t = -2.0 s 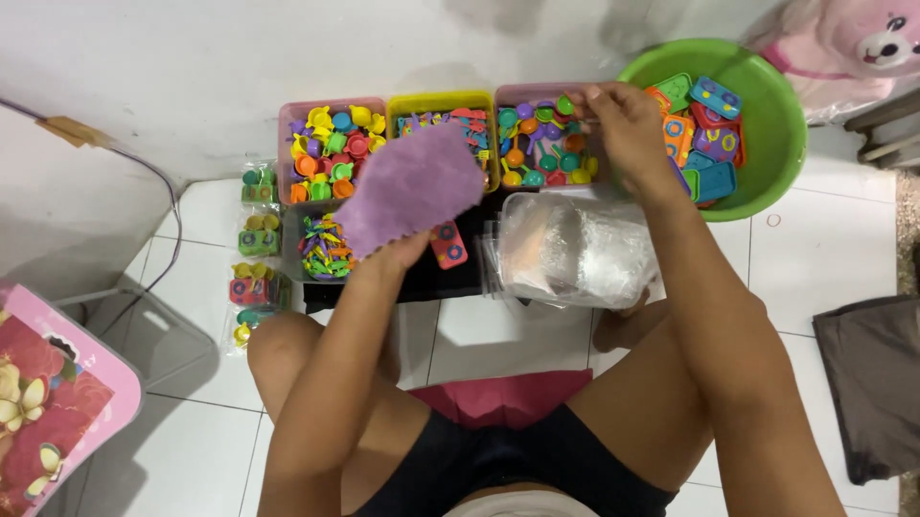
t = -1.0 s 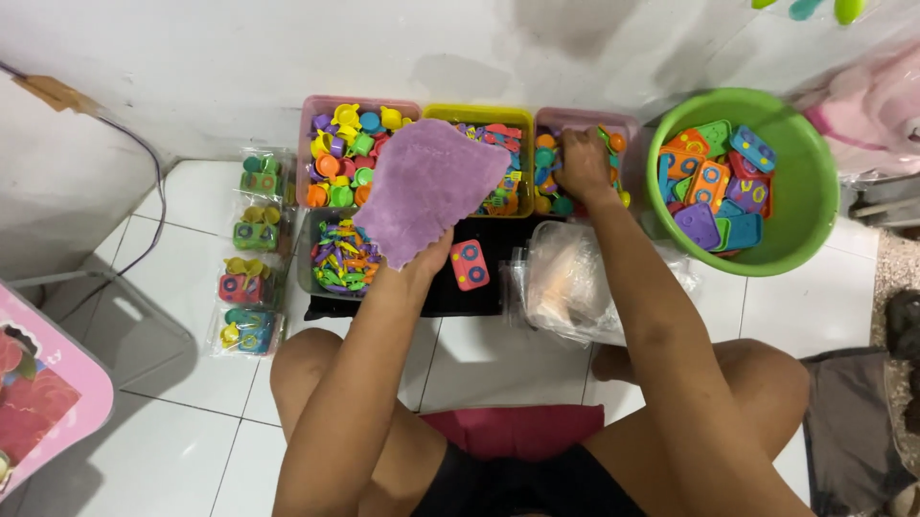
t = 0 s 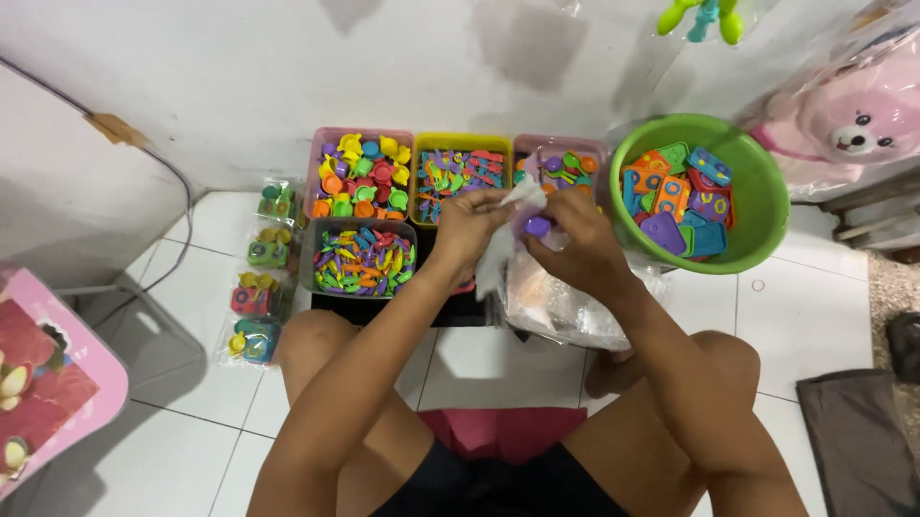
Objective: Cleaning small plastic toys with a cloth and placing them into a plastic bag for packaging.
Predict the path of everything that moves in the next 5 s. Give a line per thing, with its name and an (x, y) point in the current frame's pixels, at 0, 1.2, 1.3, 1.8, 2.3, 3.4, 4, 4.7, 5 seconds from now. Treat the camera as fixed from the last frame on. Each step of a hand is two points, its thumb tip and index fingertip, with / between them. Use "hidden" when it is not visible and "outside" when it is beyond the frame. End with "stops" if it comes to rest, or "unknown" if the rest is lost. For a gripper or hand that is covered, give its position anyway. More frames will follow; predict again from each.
purple and white cloth: (509, 230) (512, 234) (512, 229) (512, 227) (513, 227) (523, 206) (516, 199) (505, 211) (504, 209)
small purple toy pan: (538, 227) (536, 200) (536, 198) (527, 207) hidden hidden (522, 220) stops
left hand: (520, 207)/(515, 195) (519, 220)/(510, 208) (519, 218)/(509, 209) (517, 215)/(517, 212) (508, 197)/(506, 211) (516, 212)/(515, 200) (510, 213)/(518, 205) (496, 222)/(509, 209) (504, 230)/(514, 210)
right hand: (525, 230)/(535, 214) (535, 217)/(547, 182) (533, 220)/(541, 186) (532, 226)/(529, 192) (528, 232)/(523, 219) (524, 229)/(521, 228) (532, 216)/(536, 208) (524, 225)/(527, 221) (527, 221)/(530, 217)

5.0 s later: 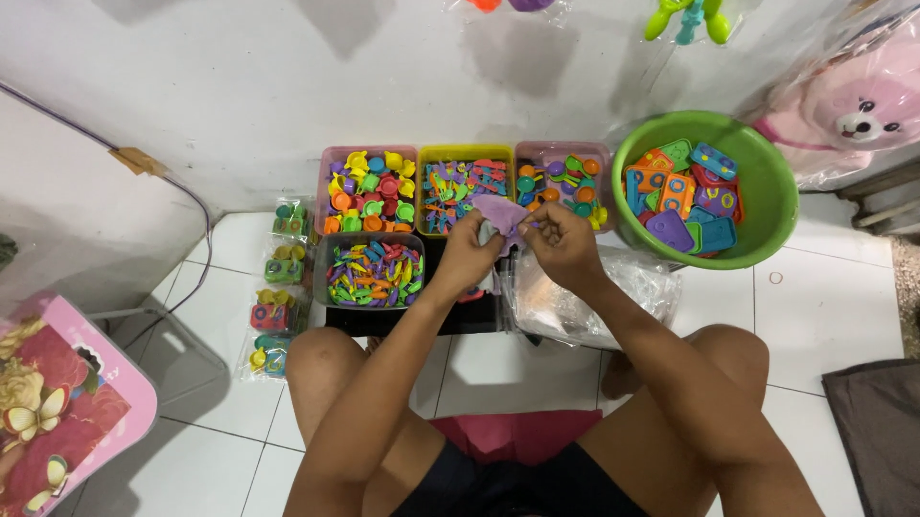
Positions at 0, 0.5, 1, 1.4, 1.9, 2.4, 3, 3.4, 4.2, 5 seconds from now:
purple and white cloth: (499, 218) (501, 216) (501, 220) (500, 227) (505, 236) (508, 245) (507, 236) (495, 226) (493, 242) (486, 230)
left hand: (500, 240)/(509, 219) (501, 238)/(511, 211) (497, 241)/(509, 220) (488, 234)/(498, 229) (494, 232)/(504, 233) (503, 234)/(513, 235) (497, 244)/(505, 236) (495, 236)/(498, 218) (496, 236)/(501, 231) (491, 230)/(487, 223)
right hand: (523, 229)/(526, 225) (521, 228)/(524, 225) (523, 228)/(526, 223) (519, 231)/(522, 229) (520, 233)/(525, 230) (526, 243)/(531, 238) (523, 241)/(528, 239) (514, 234)/(518, 231) (517, 234)/(519, 226) (502, 239)/(508, 237)

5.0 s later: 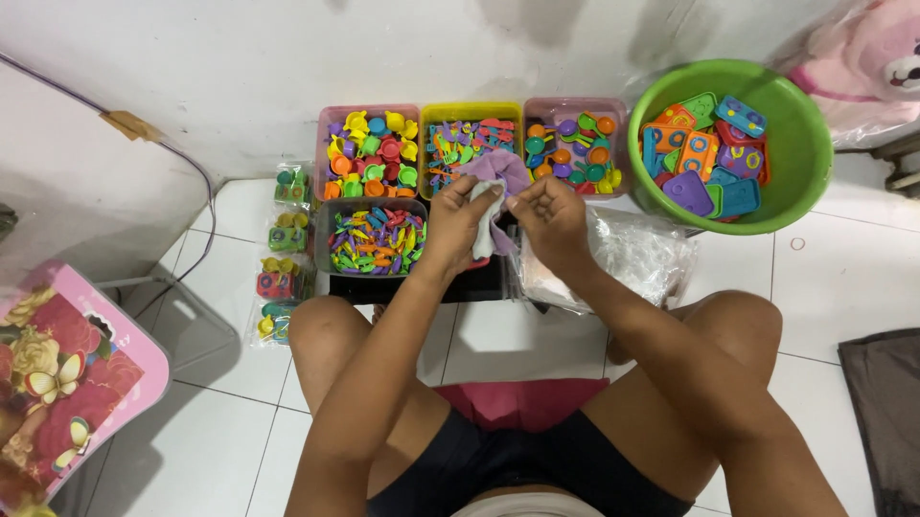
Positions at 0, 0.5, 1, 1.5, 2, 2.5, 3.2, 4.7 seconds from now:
purple and white cloth: (494, 191) (499, 186) (501, 202) (479, 164) (508, 201) (498, 188) (498, 185) (397, 131)
small purple toy pan: hidden hidden (517, 196) (494, 201) (524, 193) (513, 188) (498, 170) (482, 210)
left hand: (500, 190)/(496, 183) (489, 185)/(497, 195) (507, 208)/(507, 205) (472, 189)/(485, 180) (509, 204)/(511, 201) (494, 189)/(499, 185) (496, 183)/(509, 198) (369, 158)/(362, 166)
right hand: (512, 200)/(518, 198) (510, 209)/(517, 203) (527, 198)/(528, 191) (499, 209)/(504, 204) (534, 194)/(536, 183) (527, 191)/(524, 186) (512, 199)/(515, 197) (507, 207)/(506, 199)

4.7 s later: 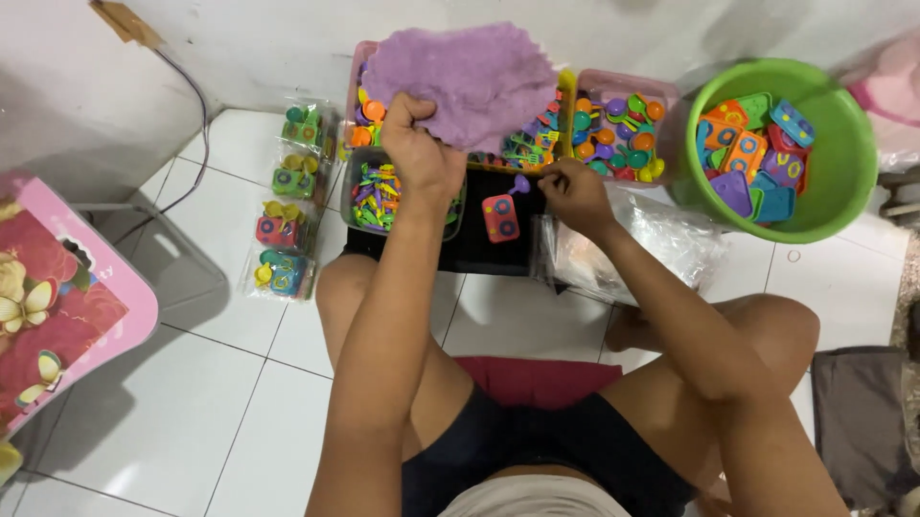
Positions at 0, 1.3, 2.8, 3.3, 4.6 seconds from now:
purple and white cloth: (463, 83) (417, 54) (444, 77) (442, 76) (451, 77)
left hand: (426, 109)/(419, 117) (346, 43)/(360, 48) (397, 62)/(419, 50) (393, 61)/(412, 52) (406, 59)/(427, 49)
right hand: (546, 184)/(546, 175) (545, 101)/(548, 87) (524, 137)/(520, 130) (514, 132)/(510, 126) (539, 93)/(543, 85)

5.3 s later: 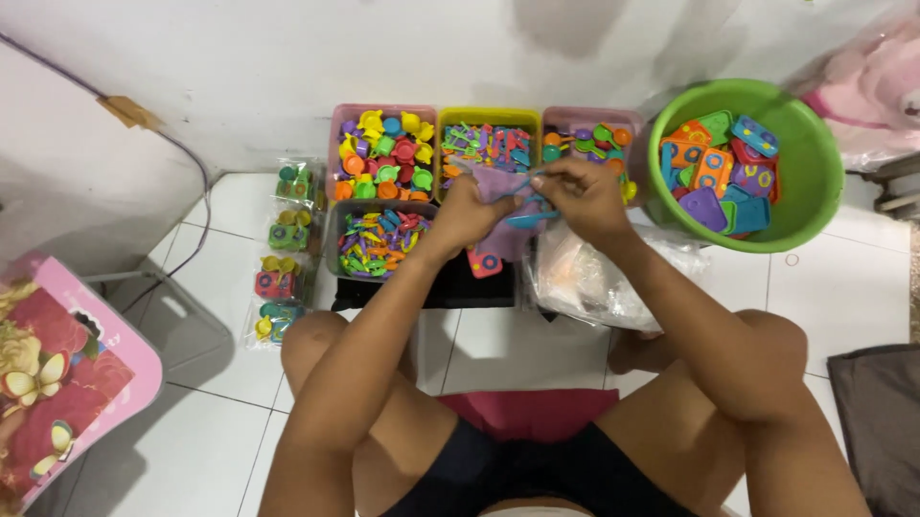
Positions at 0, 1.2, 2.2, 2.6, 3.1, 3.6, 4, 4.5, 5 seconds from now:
blue toy utensil set: (528, 205) (541, 207) (541, 209) (538, 208) (538, 222) (544, 205) (542, 184) stops
left hand: (524, 206)/(519, 190) (522, 197)/(502, 175) (524, 192)/(506, 179) (515, 191)/(491, 171) (524, 201)/(510, 179) (521, 196)/(511, 181) (494, 163)/(503, 177) (529, 193)/(529, 204) (526, 196)/(521, 192)
right hand: (535, 181)/(540, 170) (545, 186)/(549, 185) (545, 189)/(549, 189) (547, 186)/(551, 189) (541, 196)/(544, 197) (554, 181)/(557, 181) (553, 182)/(557, 166) (542, 181)/(549, 164) (539, 196)/(541, 182)

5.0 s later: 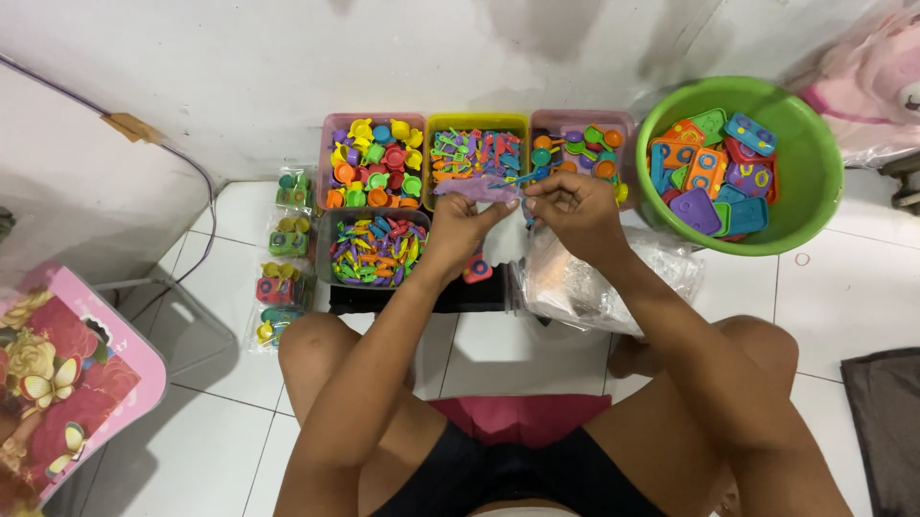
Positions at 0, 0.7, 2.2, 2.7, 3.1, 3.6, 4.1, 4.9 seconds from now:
blue toy utensil set: (528, 188) (521, 183) (520, 178) (518, 179) (517, 171) (519, 169) (531, 166) (521, 182)
left hand: (512, 203)/(507, 199) (504, 193)/(497, 193) (516, 192)/(501, 193) (502, 191)/(487, 199) (516, 203)/(513, 200) (496, 191)/(510, 204) (490, 180)/(495, 194) (508, 191)/(495, 197)

